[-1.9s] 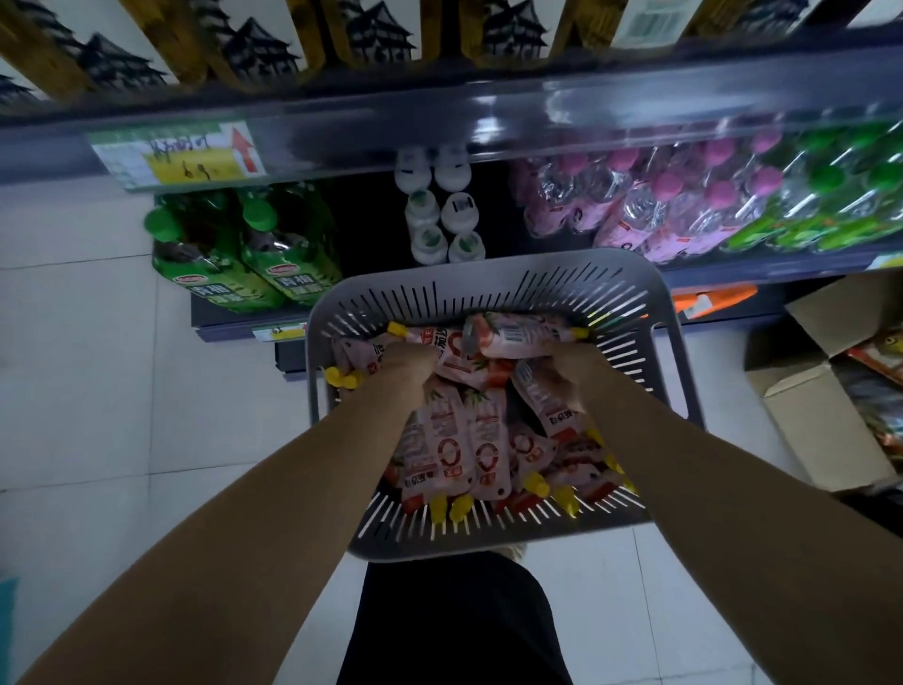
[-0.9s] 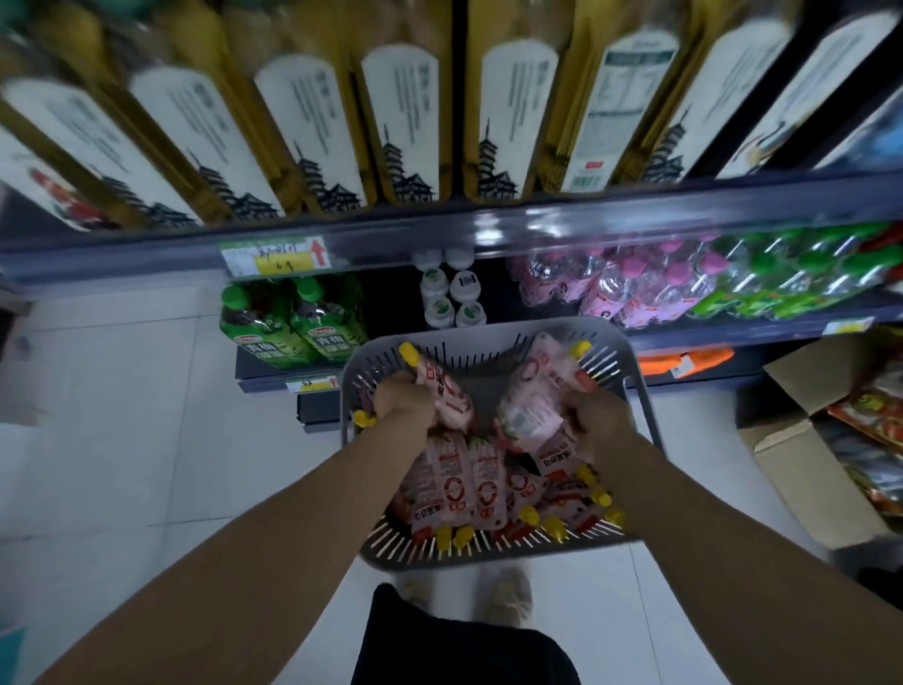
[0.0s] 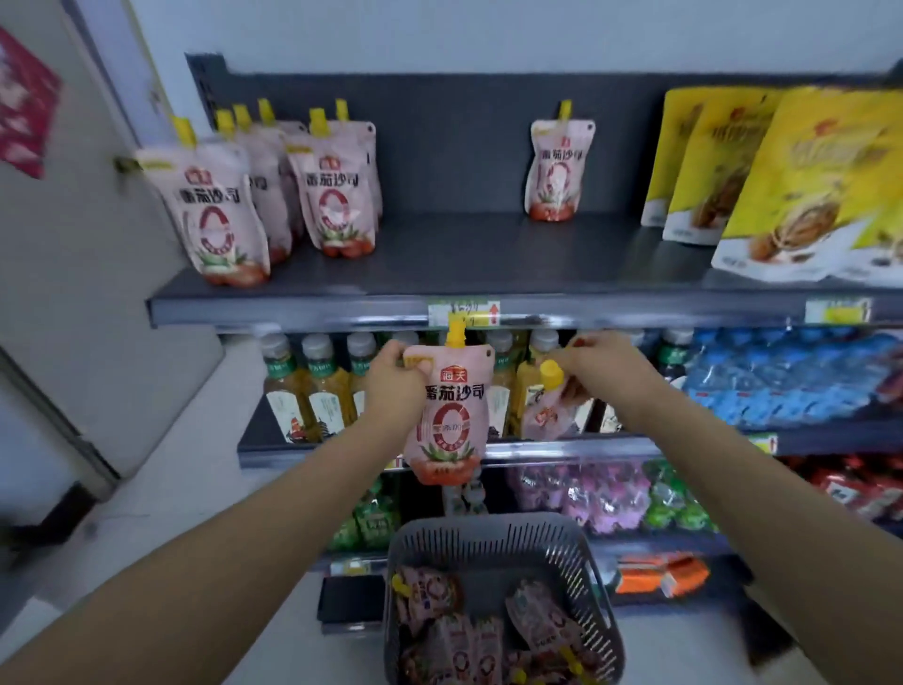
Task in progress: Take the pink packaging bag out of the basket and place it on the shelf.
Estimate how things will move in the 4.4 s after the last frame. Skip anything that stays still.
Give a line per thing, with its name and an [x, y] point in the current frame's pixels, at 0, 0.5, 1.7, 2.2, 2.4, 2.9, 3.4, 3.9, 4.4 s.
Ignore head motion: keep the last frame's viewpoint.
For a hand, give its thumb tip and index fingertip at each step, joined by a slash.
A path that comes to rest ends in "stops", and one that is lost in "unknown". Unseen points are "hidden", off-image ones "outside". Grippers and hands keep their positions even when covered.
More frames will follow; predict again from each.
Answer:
pink spouted ketchup pouch: [450, 410] [379, 271] [343, 221] [336, 222] [335, 221] [335, 212] [324, 211] stops
pink spouted ketchup pouch: [553, 410] [522, 258] [445, 209] [448, 202] [450, 202] [452, 202] [446, 181] [427, 166] [420, 153]
left hand: [421, 355]/[424, 357] [336, 177]/[336, 158] [301, 169]/[306, 145] [312, 204]/[318, 177] [307, 203]/[311, 177] [289, 167]/[273, 138] [420, 214]/[427, 204] [416, 211]/[425, 200] [441, 210]/[452, 201]
right hand: [538, 363]/[553, 378] [527, 213]/[501, 154] [429, 150]/[418, 142] [455, 173]/[493, 107] [455, 200]/[466, 184] [455, 222]/[456, 210] [442, 197]/[449, 184] [426, 175]/[435, 168] [468, 178]/[477, 165]

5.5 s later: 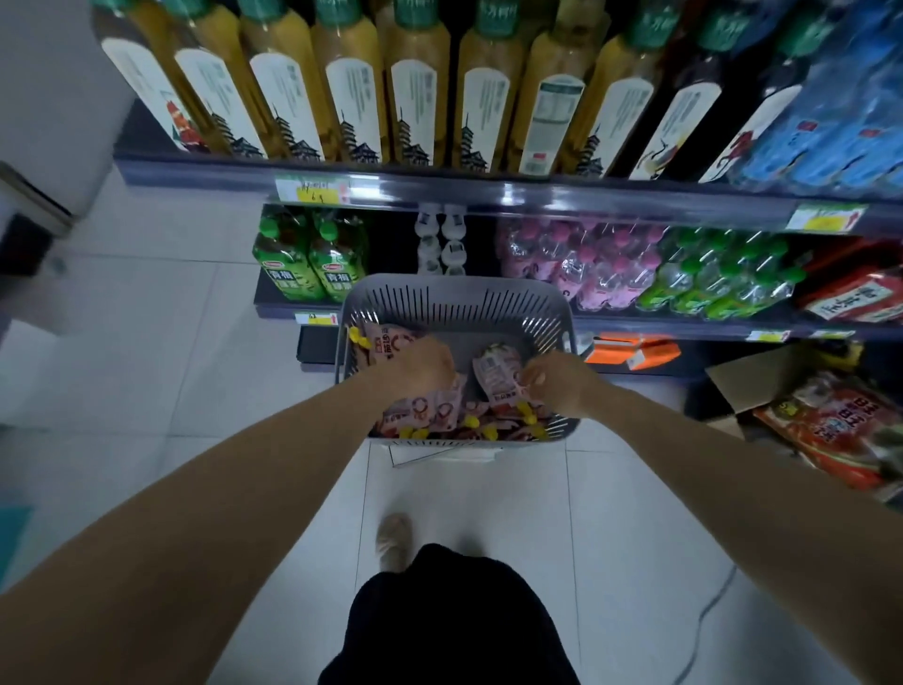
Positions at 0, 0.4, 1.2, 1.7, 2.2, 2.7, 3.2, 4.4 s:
pink spouted ketchup pouch: [473, 414] [473, 414] [458, 397] [457, 402] [468, 410] [462, 395] [473, 340] outside
pink spouted ketchup pouch: [499, 376] [499, 376] [499, 371] [499, 371] [498, 367] [518, 381] [551, 321] hidden
left hand: [442, 375]/[450, 383] [448, 422]/[441, 425] [443, 402]/[436, 405] [444, 382]/[446, 379] [462, 434]/[471, 404] [446, 403]/[445, 406] [458, 311]/[465, 317] unknown
right hand: [537, 385]/[525, 385] [531, 408]/[525, 406] [528, 411]/[526, 409] [535, 406]/[535, 394] [532, 394]/[520, 371] [529, 362]/[539, 361] [583, 288]/[580, 296] unknown

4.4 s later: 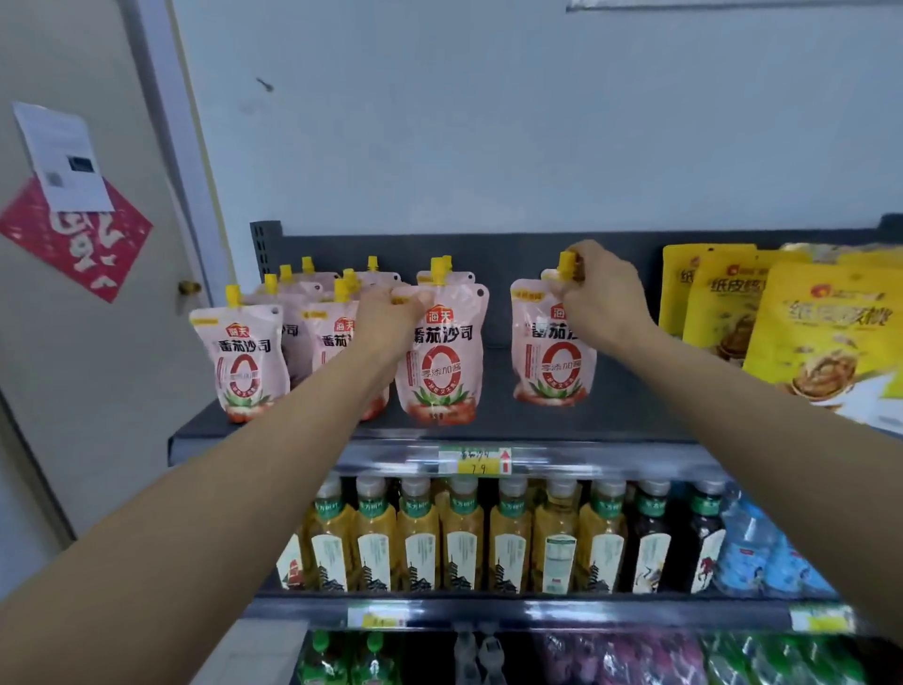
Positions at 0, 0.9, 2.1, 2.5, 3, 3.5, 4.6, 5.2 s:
pink spouted ketchup pouch: [442, 350] [460, 354] [445, 333] [443, 330] [441, 327] [444, 305] stops
pink spouted ketchup pouch: [553, 339] [546, 351] [511, 318] [511, 317] [511, 315] stops
left hand: [429, 292]/[431, 295] [470, 377]/[473, 357] [451, 346]/[443, 326] [449, 346]/[435, 329] [446, 343]/[426, 330] [472, 345]/[444, 322] outside outside
right hand: [563, 282]/[564, 260] [558, 356]/[558, 334] [518, 318]/[524, 308] [528, 329]/[532, 315] [536, 320]/[540, 308] [522, 327]/[519, 318] outside outside

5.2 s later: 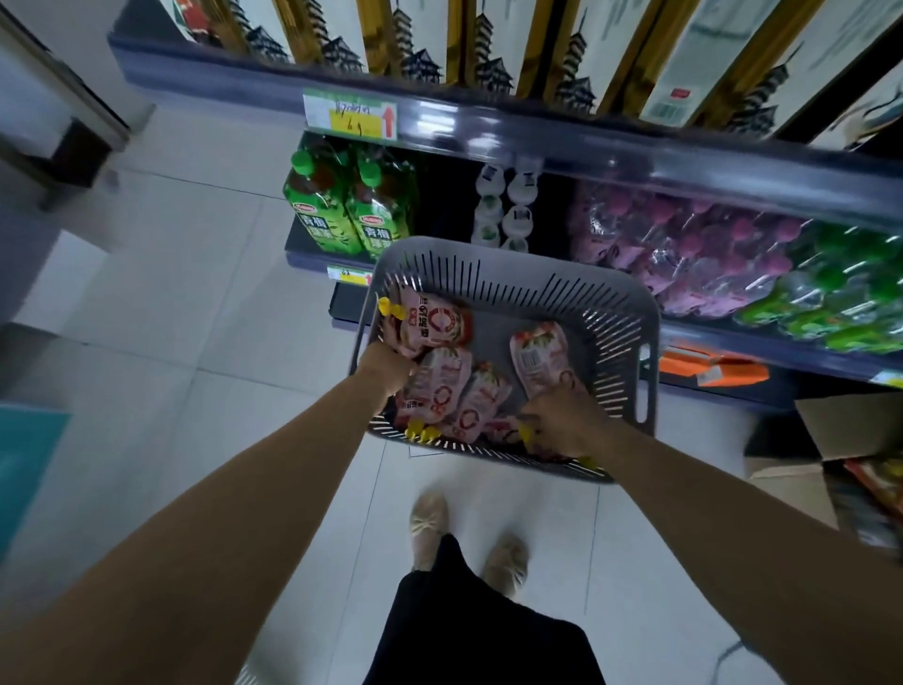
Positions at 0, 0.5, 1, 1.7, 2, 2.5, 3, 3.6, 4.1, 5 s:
pink spouted ketchup pouch: [432, 321] [433, 318] [442, 309] [510, 154] hidden hidden hidden hidden hidden hidden
pink spouted ketchup pouch: [502, 429] [522, 405] [522, 401] [897, 113] hidden hidden hidden hidden hidden hidden
pink spouted ketchup pouch: [399, 335] [399, 335] [410, 308] [415, 337] stops
left hand: [412, 366]/[406, 360] [436, 340]/[411, 342] [433, 320]/[437, 316] [410, 22]/[446, 49] unknown
right hand: [527, 434]/[524, 424] [550, 395]/[543, 377] [538, 395]/[538, 383] outside unknown

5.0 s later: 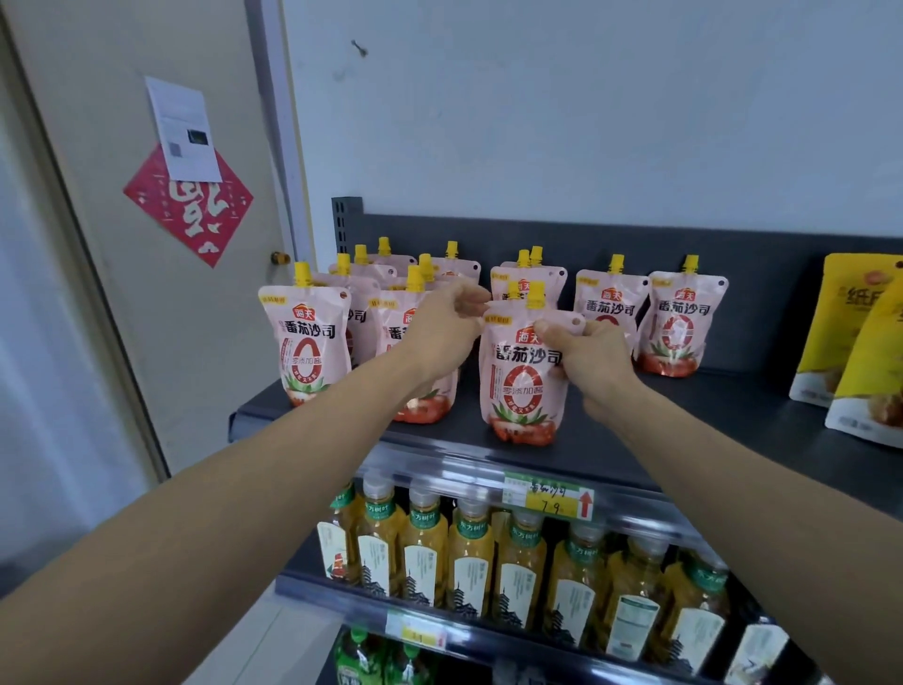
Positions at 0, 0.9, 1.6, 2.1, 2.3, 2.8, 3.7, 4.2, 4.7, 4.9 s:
left hand: [476, 322]/[488, 293] [461, 324]/[484, 296] [574, 473]/[589, 450] outside outside outside outside outside outside [544, 673]/[547, 642]
right hand: [538, 324]/[531, 328] [532, 346]/[530, 337] [633, 482]/[628, 485] outside outside outside outside outside outside outside

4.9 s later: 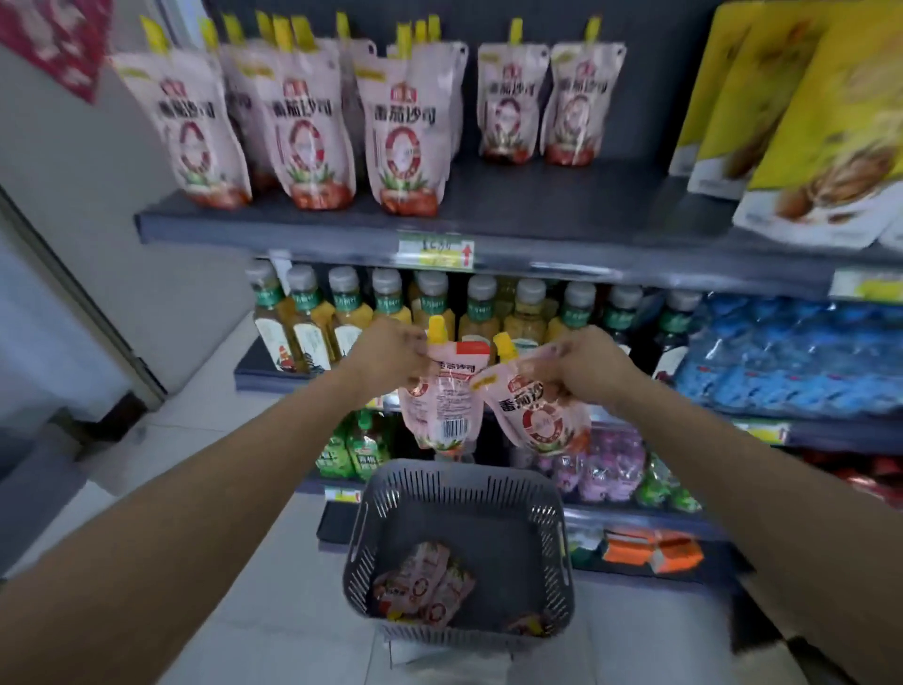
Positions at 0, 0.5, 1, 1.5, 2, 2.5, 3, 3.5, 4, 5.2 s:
pink spouted ketchup pouch: [444, 397] [453, 224] [542, 107] [520, 155] [535, 145] [534, 151] [523, 138] [521, 135] [515, 122] [527, 92]
pink spouted ketchup pouch: [536, 405] [596, 207] [658, 71] [662, 113] [634, 142] [630, 138] [628, 133] [605, 124] [597, 120] [602, 99]
left hand: [427, 361]/[433, 349] [421, 167]/[422, 167] [520, 37]/[514, 29] [514, 85]/[511, 73] [565, 119]/[554, 74] [525, 125]/[536, 102] [499, 113]/[518, 90] [520, 135]/[515, 114] [510, 126]/[508, 102] [536, 147]/[523, 112]
right hand: [520, 367]/[537, 381] [610, 133]/[619, 157] outside/[685, 12] [691, 32]/[685, 56] [658, 84]/[655, 99] [627, 146]/[645, 125] [626, 151]/[642, 134] [607, 144]/[609, 123] [602, 134]/[606, 113] [605, 133]/[609, 126]

